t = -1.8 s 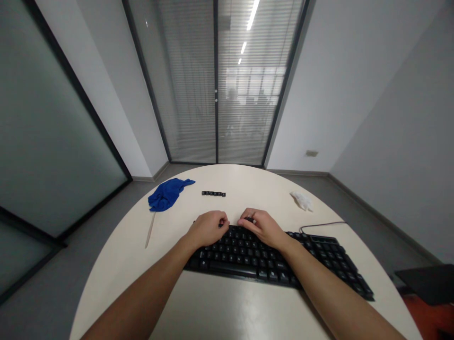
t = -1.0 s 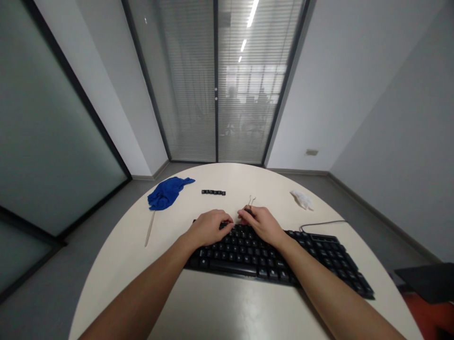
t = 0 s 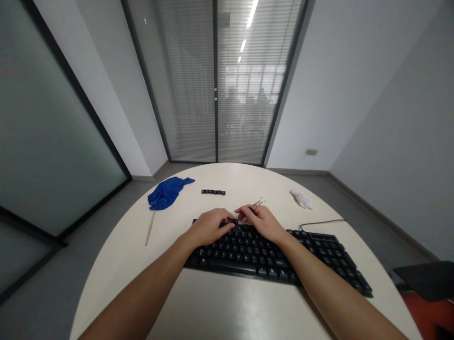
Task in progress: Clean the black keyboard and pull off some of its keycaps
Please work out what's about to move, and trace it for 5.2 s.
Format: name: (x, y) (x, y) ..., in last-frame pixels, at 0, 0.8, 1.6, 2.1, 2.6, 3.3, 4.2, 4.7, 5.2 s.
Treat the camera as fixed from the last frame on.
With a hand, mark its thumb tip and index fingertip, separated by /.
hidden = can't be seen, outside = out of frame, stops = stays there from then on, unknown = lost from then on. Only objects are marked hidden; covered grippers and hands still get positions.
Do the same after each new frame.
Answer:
black binder clip: (252, 209) (250, 208) (250, 208) (250, 208) (252, 207) (253, 208) (250, 221) (247, 212) (236, 196)
black keycap: (235, 222) (235, 221) hidden hidden hidden (232, 214) (233, 217) (240, 214) (230, 198)
left hand: (233, 225)/(235, 222) (231, 223)/(233, 219) (234, 227)/(240, 224) (234, 227)/(239, 226) (235, 225)/(239, 225) (231, 218)/(230, 214) (231, 220)/(231, 217) (227, 217)/(228, 220) (226, 217)/(227, 221)
right hand: (241, 207)/(234, 213) (240, 207)/(235, 215) (239, 209)/(235, 216) (239, 208)/(236, 216) (241, 207)/(238, 217) (241, 207)/(237, 209) (237, 220)/(233, 214) (244, 216)/(241, 213) (234, 199)/(233, 196)

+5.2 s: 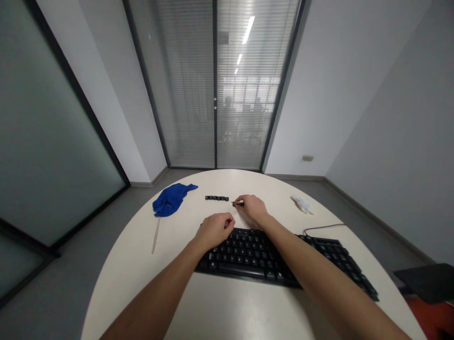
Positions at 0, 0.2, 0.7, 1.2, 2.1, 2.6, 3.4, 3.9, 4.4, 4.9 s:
black binder clip: (240, 202) (238, 200) (236, 197) (253, 196) (262, 218) (262, 220) (262, 214) (259, 216) (262, 222) (259, 231)
black keycap: hidden hidden hidden hidden hidden hidden (250, 229) (245, 226) (241, 223) (242, 226)
left hand: (232, 223)/(232, 227) (232, 222)/(232, 227) (232, 222)/(233, 227) (232, 223)/(232, 227) (236, 227)/(237, 230) (236, 227)/(237, 229) (242, 234)/(240, 229) (244, 236)/(248, 232) (240, 226)/(240, 223) (241, 230)/(239, 226)
right hand: (237, 205)/(237, 202) (236, 202)/(235, 200) (234, 200)/(233, 196) (244, 197)/(248, 199) (250, 221)/(253, 227) (254, 225)/(250, 228) (254, 219)/(252, 226) (249, 222)/(243, 220) (254, 220)/(250, 223) (249, 228)/(243, 224)

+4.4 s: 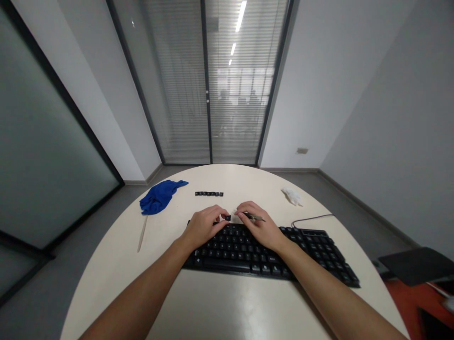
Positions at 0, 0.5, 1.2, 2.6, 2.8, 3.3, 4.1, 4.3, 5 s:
black binder clip: (249, 215) (246, 224) (252, 214) (231, 192) (230, 191) (239, 197) (262, 211) (259, 213) (256, 216)
black keycap: (228, 217) (229, 221) (239, 212) (226, 194) stops
left hand: (227, 221)/(228, 218) (228, 225)/(227, 221) (230, 227)/(225, 227) (223, 218)/(222, 223) stops
right hand: (241, 214)/(237, 217) (236, 223)/(231, 218) (243, 214)/(240, 210) (229, 196)/(228, 193) (229, 196)/(228, 192) (241, 185)/(239, 198) (249, 213)/(251, 217) (247, 215)/(249, 219) (246, 217)/(247, 220)

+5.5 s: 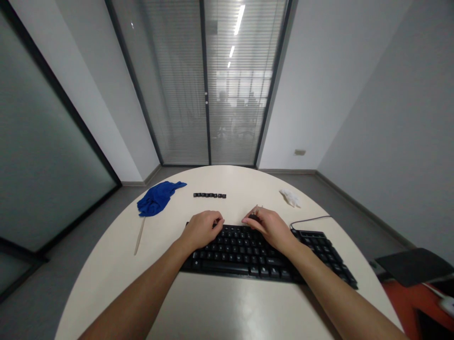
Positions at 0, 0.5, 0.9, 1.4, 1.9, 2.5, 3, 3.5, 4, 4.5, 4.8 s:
left hand: (222, 221)/(221, 226) (222, 221)/(220, 226) (221, 220)/(220, 226) (222, 221)/(220, 226) (222, 220)/(220, 226) (222, 221)/(220, 226) (231, 231)/(230, 226) (231, 230)/(232, 228) (229, 228)/(230, 224) (230, 230)/(232, 227) (230, 231)/(235, 228)
right hand: (243, 218)/(246, 223) (246, 224)/(243, 221) (244, 228)/(242, 229) (246, 220)/(250, 227) (245, 218)/(249, 226) (246, 217)/(242, 217) (238, 219)/(233, 215) (237, 218)/(231, 216) stops

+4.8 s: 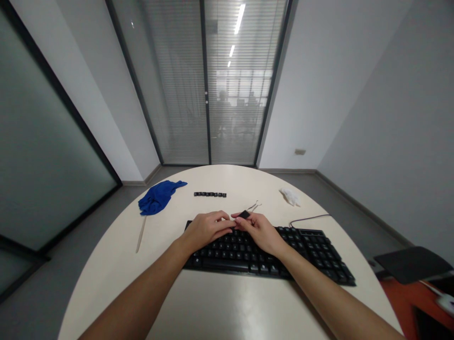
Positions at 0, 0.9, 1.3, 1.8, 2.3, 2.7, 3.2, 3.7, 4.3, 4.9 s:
black binder clip: (245, 214) (246, 225) (249, 225) (246, 202) (240, 196) (236, 194) (235, 193) (234, 193) (234, 192) (258, 204)
black keycap: hidden (229, 222) (232, 220) (240, 205) (235, 199) (230, 197) stops
left hand: (230, 229)/(235, 226) (229, 227)/(226, 222) (227, 225)/(229, 219) (227, 224)/(227, 225) stops
right hand: (236, 220)/(229, 217) (235, 226)/(231, 221) (237, 224)/(231, 218) (244, 205)/(243, 203) (238, 200)/(236, 198) (234, 196)/(233, 194) (232, 196)/(233, 194) (231, 196)/(230, 193) (229, 195)/(230, 190) (246, 208)/(250, 214)

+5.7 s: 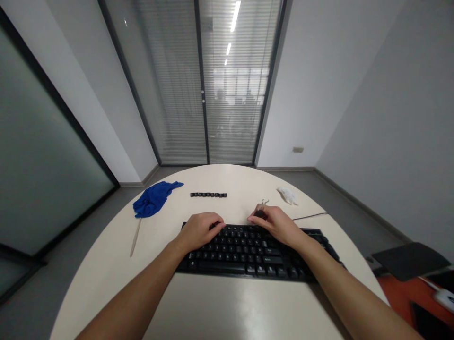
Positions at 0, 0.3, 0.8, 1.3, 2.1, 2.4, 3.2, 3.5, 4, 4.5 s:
black binder clip: (260, 213) (258, 213) (259, 218) (261, 217) (259, 211) (247, 219) (246, 221) (247, 219) (243, 230) (242, 235)
black keycap: hidden hidden hidden hidden (242, 223) (231, 230) hidden hidden (228, 228) (227, 228)
left hand: (223, 224)/(223, 228) (224, 225)/(222, 228) (223, 224)/(223, 228) (223, 224)/(223, 228) (225, 229)/(224, 227) (227, 235)/(225, 229) (228, 235)/(231, 230) (227, 235)/(231, 233) (227, 231)/(225, 227) (227, 233)/(225, 227)
right hand: (249, 218)/(252, 222) (247, 218)/(252, 222) (247, 223)/(249, 226) (251, 222)/(249, 226) (246, 212)/(244, 216) (234, 221)/(230, 219) (234, 222)/(228, 221) (236, 218)/(231, 219) (234, 230)/(228, 225) (232, 233)/(225, 227)

